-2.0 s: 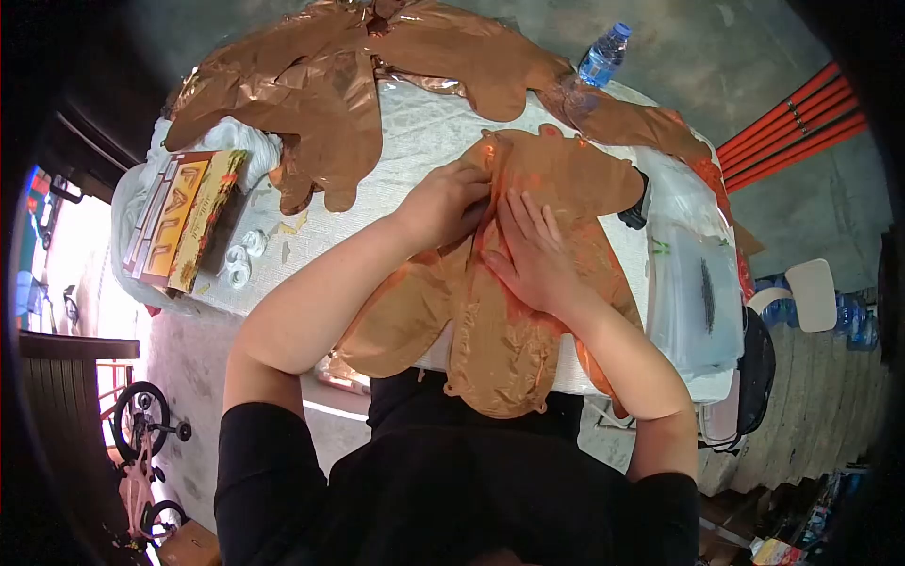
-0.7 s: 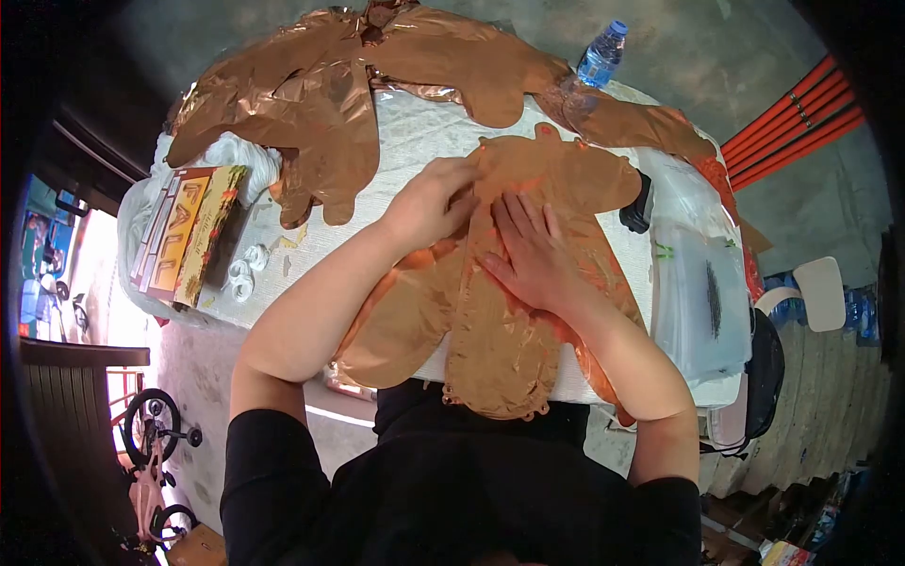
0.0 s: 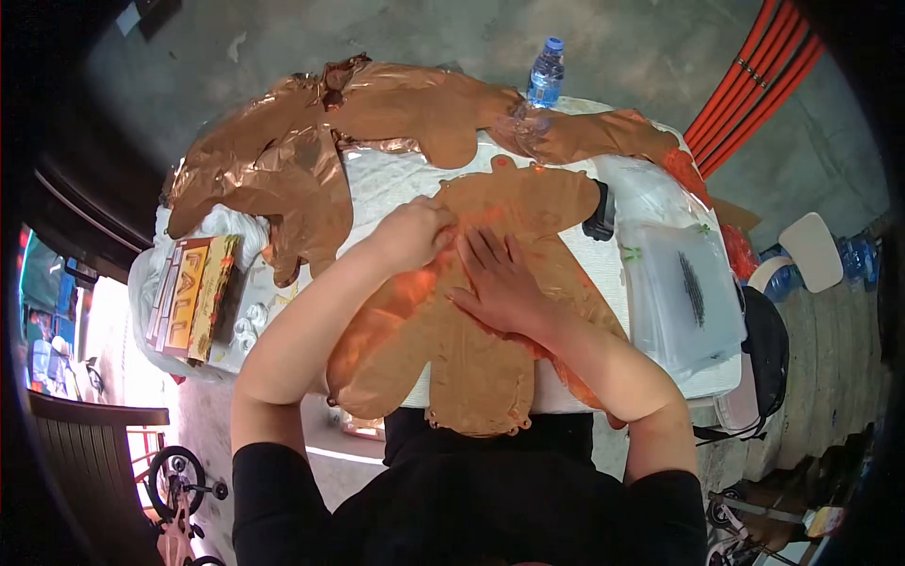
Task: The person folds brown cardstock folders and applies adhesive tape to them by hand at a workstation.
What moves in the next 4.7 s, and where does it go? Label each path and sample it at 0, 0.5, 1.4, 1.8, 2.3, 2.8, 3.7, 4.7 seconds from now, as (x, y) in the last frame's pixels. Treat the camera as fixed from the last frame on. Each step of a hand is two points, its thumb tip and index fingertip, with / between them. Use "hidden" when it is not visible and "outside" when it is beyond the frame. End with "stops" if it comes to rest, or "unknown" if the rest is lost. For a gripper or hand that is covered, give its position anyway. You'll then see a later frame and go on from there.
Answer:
copper foil balloon: (481, 304) (493, 301) (504, 300) (502, 298) (491, 307) (483, 299) stops
left hand: (443, 242)/(449, 227) (504, 225)/(508, 206) (509, 238)/(517, 211) (510, 237)/(517, 212) (501, 232)/(519, 213) (502, 232)/(505, 218) (501, 227)/(494, 228) (516, 208)/(522, 188)
right hand: (452, 293)/(465, 237) (466, 320)/(474, 263) (586, 295)/(599, 280) (590, 285)/(599, 282) (484, 305)/(467, 267) (533, 241)/(527, 230) (501, 277)/(512, 229) (494, 284)/(510, 233)

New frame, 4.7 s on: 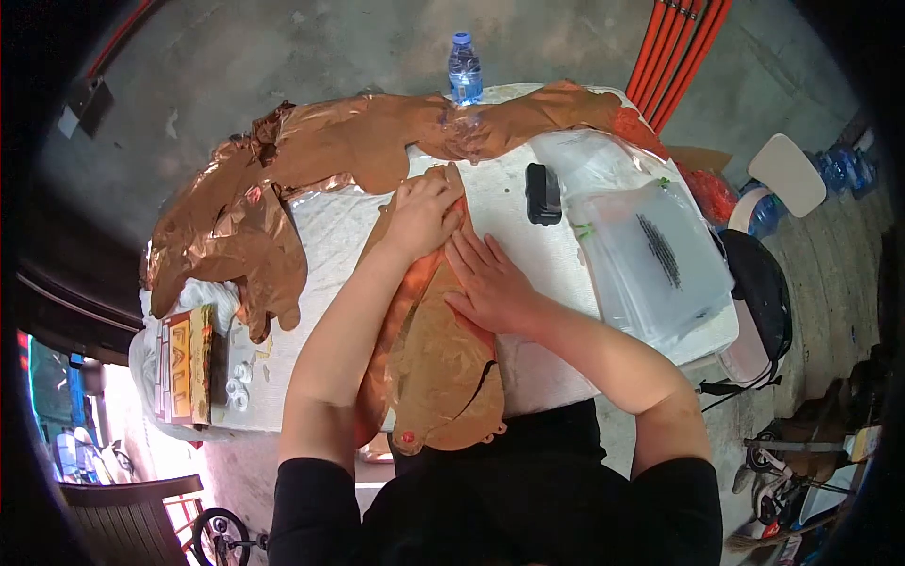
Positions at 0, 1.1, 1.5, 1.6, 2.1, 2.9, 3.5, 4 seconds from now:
copper foil balloon: (438, 311) (420, 320) (427, 324) (433, 320) (435, 314) (443, 318) (442, 315) (440, 311)
left hand: (456, 214)/(459, 193) (340, 382)/(318, 362) (359, 399)/(355, 388) (390, 400)/(383, 386) (364, 309)/(363, 293) unknown
right hand: (449, 296)/(452, 242) (445, 310)/(451, 241) (445, 311)/(451, 241) (445, 312)/(450, 241) (451, 308)/(449, 242) (458, 304)/(447, 242) (461, 301)/(448, 242) (467, 293)/(450, 243)

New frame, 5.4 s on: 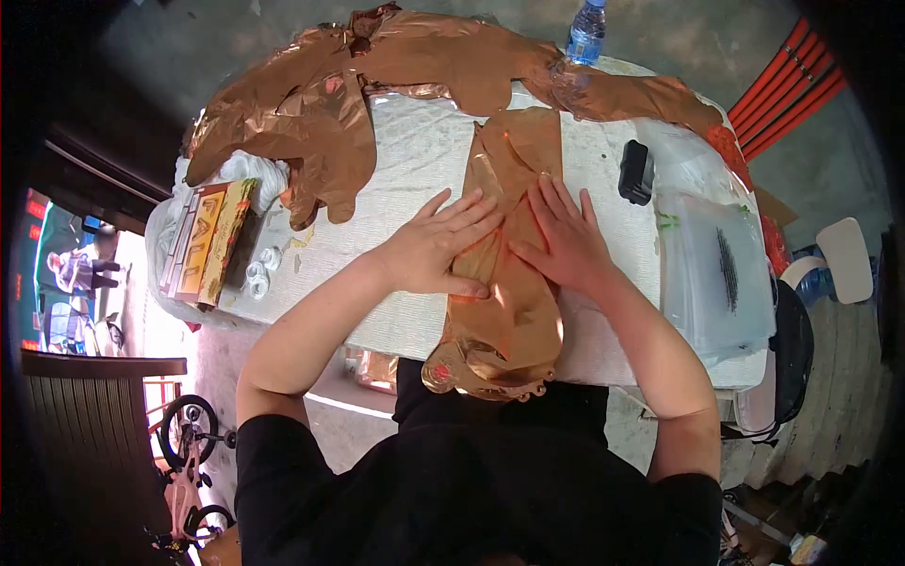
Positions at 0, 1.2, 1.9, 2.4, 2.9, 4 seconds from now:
copper foil balloon: (508, 255) (506, 276) (510, 268) (505, 268) (511, 196) (506, 276)
left hand: (479, 297)/(497, 213) (442, 344)/(473, 308) (465, 289)/(490, 277) (463, 278)/(486, 268) (490, 226)/(486, 212) (457, 282)/(481, 273)

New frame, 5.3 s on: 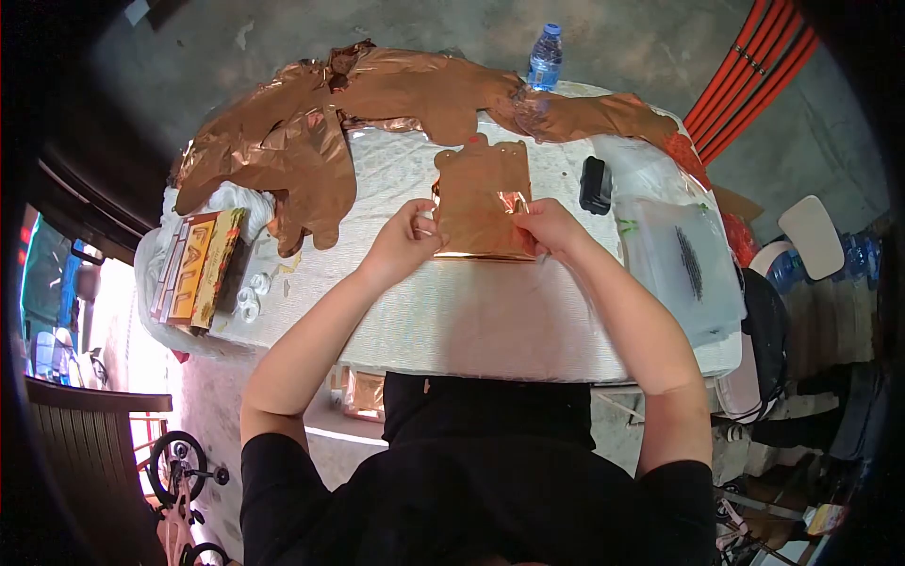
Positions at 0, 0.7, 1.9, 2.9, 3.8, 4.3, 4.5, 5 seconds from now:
left hand: (443, 239)/(435, 209) (470, 284)/(485, 242) (425, 256)/(443, 247) (434, 234)/(452, 217) (436, 224)/(434, 202) (425, 234)/(448, 224) (429, 234)/(450, 223) (446, 236)/(441, 199)
right hand: (509, 217)/(520, 232) (523, 204)/(523, 204) (490, 245)/(500, 198) (486, 252)/(498, 198) stops

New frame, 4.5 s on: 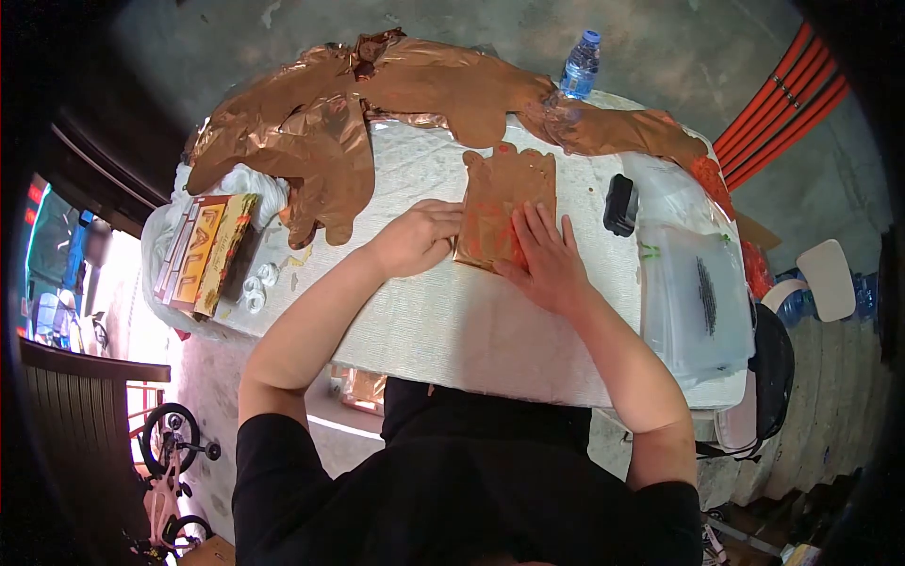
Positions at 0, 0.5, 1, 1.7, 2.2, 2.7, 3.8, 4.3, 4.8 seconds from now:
left hand: (447, 240)/(470, 231) (464, 243)/(462, 204) (459, 243)/(463, 204) (435, 252)/(465, 243) (432, 246)/(460, 242) (420, 237)/(452, 231) (435, 268)/(458, 260) (433, 261)/(449, 256) (474, 247)/(457, 244)

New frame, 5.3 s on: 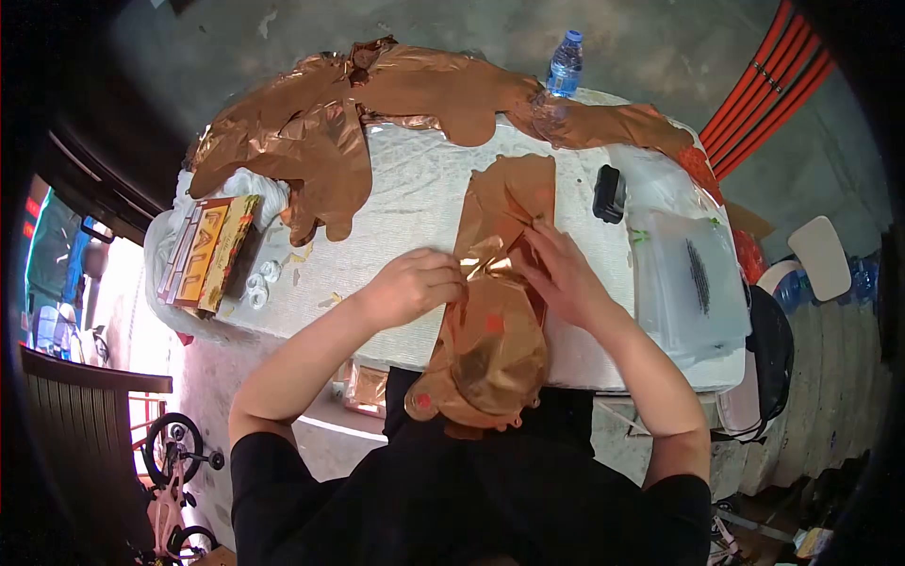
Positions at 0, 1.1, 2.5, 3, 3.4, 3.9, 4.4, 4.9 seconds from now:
copper foil balloon: (498, 287) (480, 267) (485, 265) (480, 265) (485, 267) (502, 267) stops
left hand: (444, 299)/(456, 290) (387, 203)/(404, 202) (480, 315)/(492, 271) (401, 270)/(380, 243) (391, 261)/(377, 257) (477, 295)/(478, 269) (453, 246)/(461, 217) (462, 282)/(483, 223)
right hand: (532, 269)/(530, 233) (469, 318)/(461, 301) (509, 234)/(520, 191) (502, 250)/(521, 190) (499, 252)/(520, 190) (508, 251)/(520, 191) (518, 245)/(518, 190) (516, 243)/(518, 191)

